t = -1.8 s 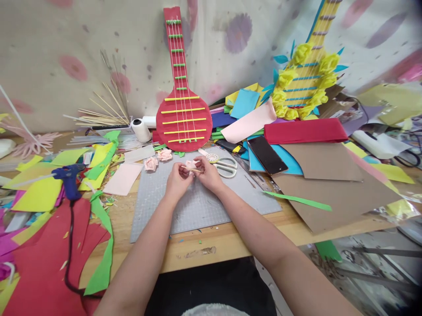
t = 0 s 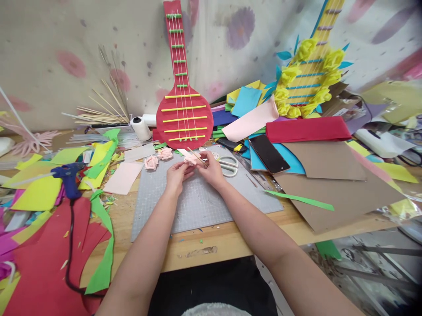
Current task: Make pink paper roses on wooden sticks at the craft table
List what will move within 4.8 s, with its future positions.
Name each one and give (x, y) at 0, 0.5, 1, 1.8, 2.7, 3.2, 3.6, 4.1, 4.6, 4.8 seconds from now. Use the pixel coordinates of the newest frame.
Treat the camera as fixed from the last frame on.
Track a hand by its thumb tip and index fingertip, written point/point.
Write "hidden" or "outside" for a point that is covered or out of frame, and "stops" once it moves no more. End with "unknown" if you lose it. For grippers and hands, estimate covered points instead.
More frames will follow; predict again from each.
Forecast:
thin wooden stick: (195, 156) (195, 156) (181, 174) (197, 166) (198, 165) (195, 170) (202, 172) (208, 179) (206, 174) (200, 169)
right hand: (196, 164)/(198, 156) (196, 163)/(199, 152) (191, 171)/(193, 174) (196, 166)/(199, 171) (196, 167)/(200, 168) (187, 178)/(188, 152) (198, 160)/(198, 157) (201, 163)/(202, 159) (198, 163)/(205, 162) (195, 171)/(202, 169)

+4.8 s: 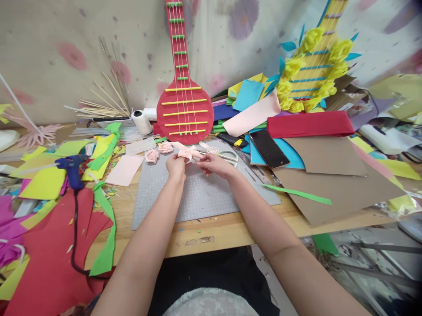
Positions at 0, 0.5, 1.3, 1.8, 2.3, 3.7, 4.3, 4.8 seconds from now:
thin wooden stick: (199, 162) (199, 161) (200, 161) (207, 168) (204, 164) (199, 156) (207, 165) (208, 166)
left hand: (187, 153)/(186, 152) (188, 154)/(185, 152) (187, 151)/(184, 152) (191, 152)/(190, 153) (191, 152)/(188, 154) (189, 148)/(188, 150) (194, 151)/(191, 151) (196, 150)/(193, 151)
right hand: (194, 165)/(201, 163) (195, 162)/(203, 168) (193, 160)/(199, 160) (197, 158)/(197, 153) (201, 159)/(199, 149) (201, 161)/(206, 163) (197, 149)/(194, 138) (190, 150)/(181, 142)

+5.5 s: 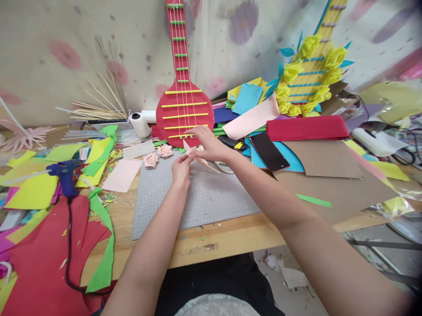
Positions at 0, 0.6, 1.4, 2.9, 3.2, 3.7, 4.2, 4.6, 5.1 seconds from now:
thin wooden stick: (209, 167) (202, 161) (202, 160) (202, 158) (202, 159) (200, 160) stops
left hand: (195, 154)/(191, 156) (192, 155)/(186, 155) (190, 161)/(181, 158) (192, 158)/(179, 155) (192, 158)/(178, 155) (188, 158)/(176, 157) (183, 157)/(174, 157) (183, 156)/(173, 157) (185, 155)/(181, 156)
right hand: (194, 151)/(186, 138) (204, 162)/(208, 164) (204, 163)/(209, 164) (206, 160)/(210, 164) (206, 160)/(210, 164) (205, 162)/(206, 166) (202, 163)/(202, 165) stops

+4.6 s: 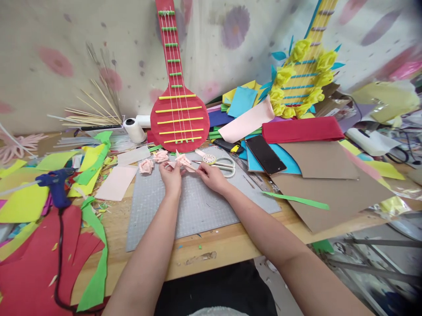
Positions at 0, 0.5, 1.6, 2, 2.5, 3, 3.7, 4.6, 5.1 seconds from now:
partly folded pink paper flower: (182, 162) (184, 160) (185, 163) (185, 162) (183, 160) (181, 160) (186, 160) (190, 162) (196, 158)
thin wooden stick: (193, 169) (195, 167) (194, 169) (193, 169) (195, 169) (193, 171) (195, 155) (195, 156) (203, 151)
left hand: (179, 161)/(169, 162) (180, 160)/(176, 162) (183, 162)/(174, 164) (186, 164)/(175, 163) (184, 165)/(173, 162) (181, 164)/(170, 161) (185, 162)/(175, 159) (188, 165)/(178, 157) (199, 168)/(194, 161)
right hand: (197, 171)/(198, 173) (199, 168)/(199, 170) (197, 170)/(198, 172) (196, 171)/(198, 173) (195, 172)/(198, 173) (195, 177)/(198, 177) (196, 169)/(200, 169) (195, 168)/(198, 170) (201, 162)/(203, 166)

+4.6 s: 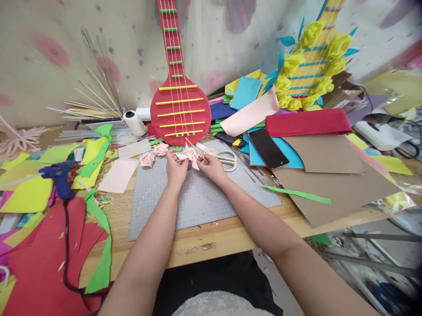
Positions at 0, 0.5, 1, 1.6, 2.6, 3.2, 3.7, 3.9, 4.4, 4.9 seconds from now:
partly folded pink paper flower: (191, 156) (197, 151) (193, 155) (195, 154) (198, 154) (200, 152) (200, 153) (201, 156) (198, 157) (200, 160)
thin wooden stick: (196, 149) (203, 144) (200, 147) (197, 147) (201, 143) (206, 139) (206, 143) (198, 148) (198, 149) (198, 153)
left hand: (189, 159)/(178, 151) (199, 162)/(194, 154) (188, 162)/(187, 155) (192, 162)/(186, 156) (197, 160)/(195, 147) (197, 159)/(200, 145) (197, 159)/(201, 147) (195, 161)/(199, 148) (198, 161)/(195, 149) (195, 166)/(200, 151)
right hand: (196, 162)/(198, 164) (202, 156)/(204, 160) (200, 157)/(201, 161) (206, 159)/(203, 154) (200, 155)/(195, 154) (202, 154)/(199, 154) (202, 156)/(199, 155) (202, 159)/(197, 158) (202, 160)/(199, 160) (206, 163)/(200, 162)

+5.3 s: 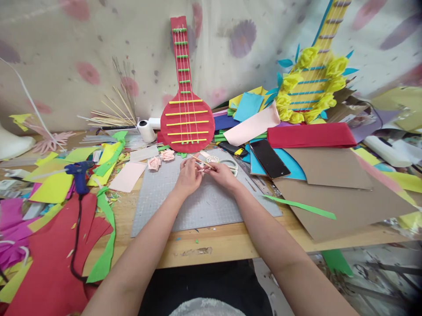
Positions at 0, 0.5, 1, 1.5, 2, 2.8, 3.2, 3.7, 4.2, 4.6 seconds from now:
partly folded pink paper flower: (200, 167) (206, 164) (203, 163) (198, 165) (200, 163) (200, 164) (204, 158) (199, 155) stops
thin wooden stick: (201, 161) (207, 155) (202, 161) (198, 163) (207, 154) (216, 149) (214, 150) (211, 161) (212, 157) (207, 157)
left hand: (198, 172)/(202, 158) (197, 166)/(198, 147) (200, 163)/(200, 154) (193, 160)/(190, 154) (195, 157)/(192, 148) (198, 157)/(201, 151) (189, 147)/(187, 145) (199, 164)/(201, 161) (199, 161)/(198, 158) (194, 162)/(193, 161)
right hand: (205, 170)/(201, 170) (204, 165)/(206, 166) (202, 166)/(204, 170) (201, 171)/(202, 172) (205, 162)/(207, 161) (207, 162)/(210, 164) (212, 158)/(212, 160) (208, 159)/(205, 158) (207, 160)/(206, 160) (204, 162)/(203, 161)

